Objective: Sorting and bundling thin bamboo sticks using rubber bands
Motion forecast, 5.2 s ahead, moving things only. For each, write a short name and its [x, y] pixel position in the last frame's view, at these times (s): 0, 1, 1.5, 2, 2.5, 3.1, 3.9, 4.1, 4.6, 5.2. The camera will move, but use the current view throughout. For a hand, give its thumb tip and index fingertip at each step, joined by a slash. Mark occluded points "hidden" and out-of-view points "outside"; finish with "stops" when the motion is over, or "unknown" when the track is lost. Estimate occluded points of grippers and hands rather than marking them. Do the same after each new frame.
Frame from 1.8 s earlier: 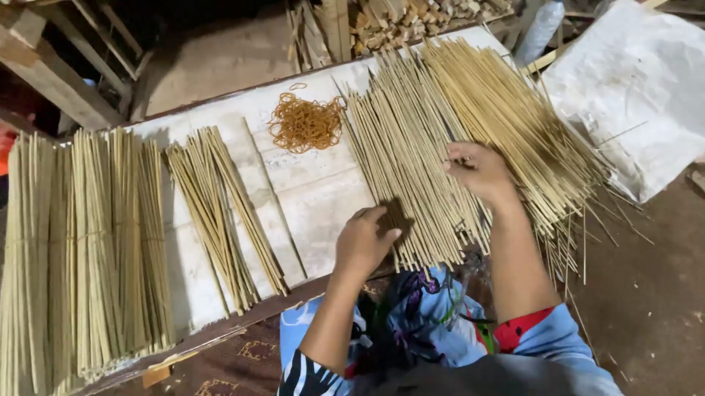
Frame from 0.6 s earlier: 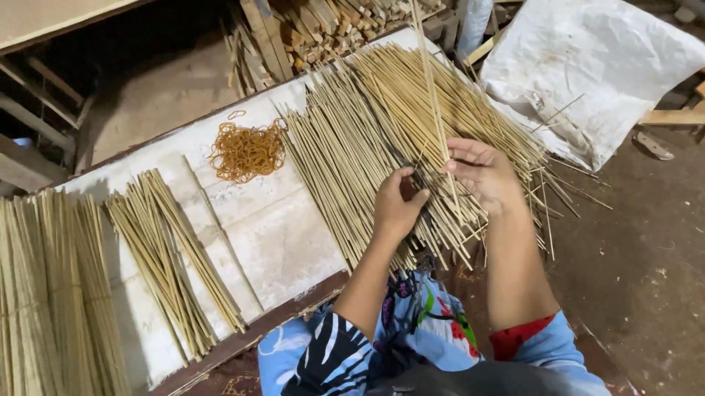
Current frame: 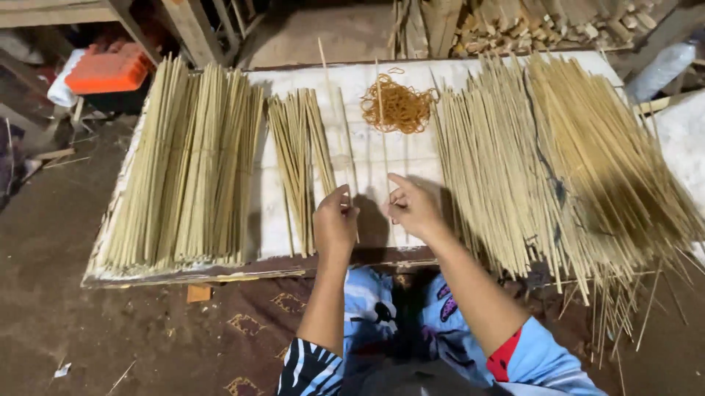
pair of thin bamboo sticks: hidden hidden hidden hidden [634, 160] [555, 130] [336, 160] [335, 158] hidden hidden
left hand: [355, 213]/[345, 187] [349, 217]/[343, 195] [552, 244]/[552, 228] [578, 224]/[569, 213] [590, 214]/[573, 198] [516, 222]/[530, 192] [343, 227]/[342, 220] [343, 224]/[340, 221] [413, 218]/[405, 192] [585, 227]/[579, 212]
right hand: [389, 208]/[391, 175] [369, 207]/[362, 183] [588, 228]/[604, 219] [583, 231]/[585, 221] [602, 229]/[614, 203] [536, 198]/[551, 171] [351, 216]/[343, 195] [350, 215]/[345, 195] [455, 182]/[463, 163] [590, 223]/[592, 210]

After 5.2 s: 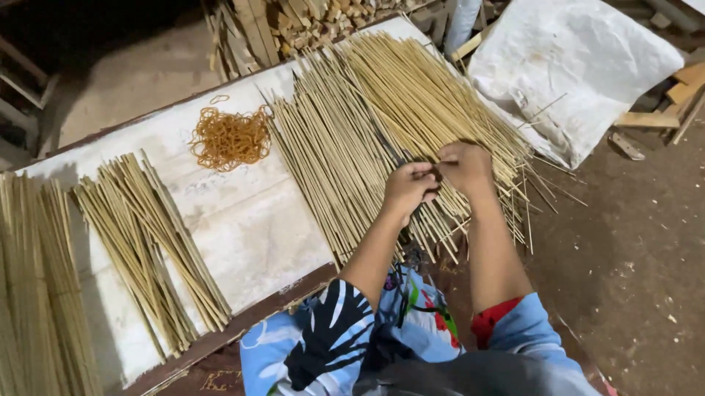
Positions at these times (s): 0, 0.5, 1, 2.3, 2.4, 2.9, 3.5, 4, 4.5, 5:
pair of thin bamboo sticks: hidden [391, 106] [187, 204] hidden hidden hidden hidden hidden hidden hidden
pair of thin bamboo sticks: hidden hidden hidden hidden hidden hidden [275, 134] [162, 241] hidden hidden
left hand: [435, 180]/[427, 167] [399, 171]/[395, 155] [235, 270]/[212, 247] [415, 198]/[414, 185] [429, 193]/[428, 180] [436, 168]/[427, 158] [324, 206]/[302, 186] [207, 303]/[195, 286] [209, 302]/[206, 290] [218, 292]/[201, 293]
right hand: [443, 169]/[440, 157] [416, 162]/[421, 143] [245, 252]/[230, 233] [452, 158]/[455, 148] [448, 160]/[449, 152] [442, 162]/[451, 140] [332, 214]/[328, 187] [240, 286]/[216, 275] [233, 287]/[210, 274] [259, 263]/[243, 242]

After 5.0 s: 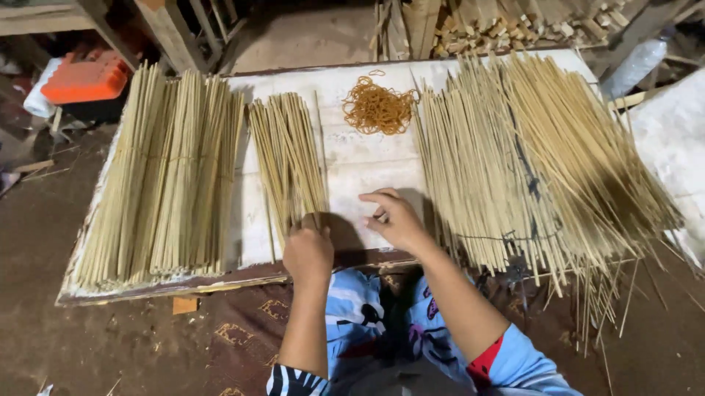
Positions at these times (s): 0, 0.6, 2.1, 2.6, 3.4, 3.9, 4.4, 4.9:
pair of thin bamboo sticks: hidden [552, 153] [279, 193] [289, 184] stops
pair of thin bamboo sticks: hidden hidden hidden hidden [563, 148] [557, 126] [524, 112] [330, 160]
left hand: [326, 231]/[311, 226] [538, 222]/[536, 212] [302, 228]/[294, 212] [424, 221]/[423, 206] [548, 220]/[547, 206] [562, 188]/[554, 177] [521, 174]/[517, 163] [345, 205]/[334, 187]
right hand: [366, 222]/[361, 198] [565, 205]/[572, 198] [309, 222]/[307, 208] [488, 182]/[493, 169] [575, 199]/[577, 190] [567, 190]/[573, 181] [517, 215]/[524, 193] [359, 234]/[354, 205]

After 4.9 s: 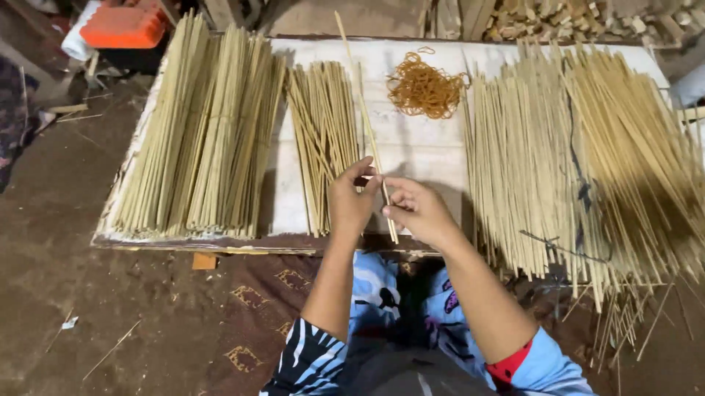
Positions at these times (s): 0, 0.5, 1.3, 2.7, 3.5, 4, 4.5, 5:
left hand: [376, 180]/[368, 159] [354, 258]/[326, 177] [350, 247]/[331, 181] [348, 241]/[336, 188] [339, 198]/[325, 178] [458, 204]/[462, 187] [599, 220]/[613, 210] [618, 218]/[618, 204]
right hand: [385, 213]/[385, 181] [361, 242]/[360, 181] [355, 226]/[340, 177] [345, 217]/[338, 176] [347, 200]/[347, 175] [483, 193]/[487, 172] [621, 221]/[627, 212] [646, 210]/[657, 204]

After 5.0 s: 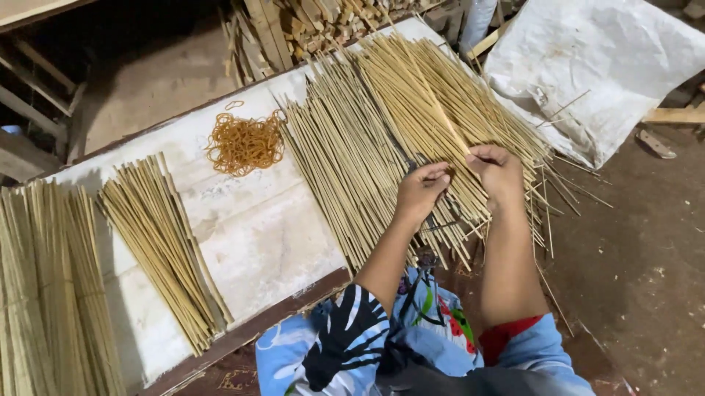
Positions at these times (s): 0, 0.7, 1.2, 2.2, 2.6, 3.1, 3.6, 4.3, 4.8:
pair of thin bamboo sticks: [443, 112] [243, 156] [137, 255] hidden hidden hidden hidden hidden hidden
pair of thin bamboo sticks: hidden hidden hidden hidden hidden [406, 91] [292, 128] [132, 250] hidden
left hand: [447, 180]/[443, 166] [283, 202]/[269, 192] [172, 269]/[153, 265] [430, 189]/[436, 176] [440, 195]/[441, 180] [439, 166]/[432, 154] [321, 181]/[304, 163] [182, 292]/[164, 281] [311, 225]/[304, 211]
right hand: [465, 159]/[470, 151] [317, 251]/[314, 235] [224, 313]/[213, 292] [460, 172]/[461, 161] [458, 172]/[461, 167] [445, 163]/[447, 157] [349, 233]/[347, 206] [212, 307]/[189, 289] [394, 175]/[396, 157]

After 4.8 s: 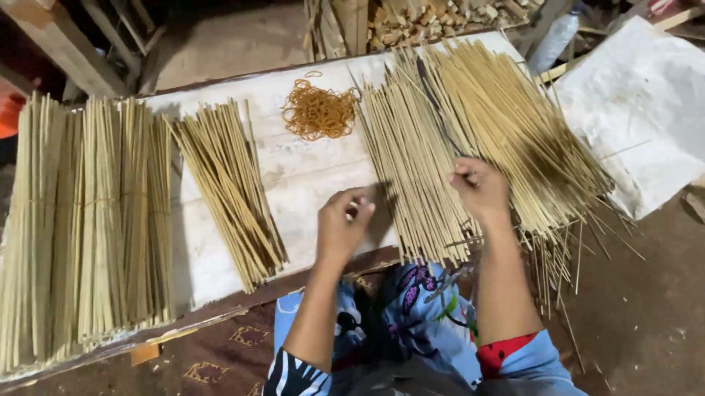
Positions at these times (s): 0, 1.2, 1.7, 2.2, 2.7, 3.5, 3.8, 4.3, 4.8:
pair of thin bamboo sticks: hidden [506, 97] [428, 102] [433, 107] [204, 185] hidden hidden hidden hidden
pair of thin bamboo sticks: hidden hidden hidden hidden hidden hidden hidden [496, 143] [368, 138]
left hand: [370, 207]/[366, 193] [469, 188]/[470, 168] [416, 201]/[414, 178] [417, 219]/[416, 196] [268, 276]/[244, 255] [396, 233]/[391, 219] [478, 224]/[480, 214] [488, 213]/[484, 193] [391, 236]/[379, 204]
right hand: [452, 179]/[457, 163] [499, 140]/[508, 130] [417, 149]/[429, 127] [420, 184]/[434, 160] [254, 244]/[248, 220] [455, 184]/[456, 172] [498, 208]/[501, 199] [503, 193]/[504, 183] [386, 220]/[389, 196]

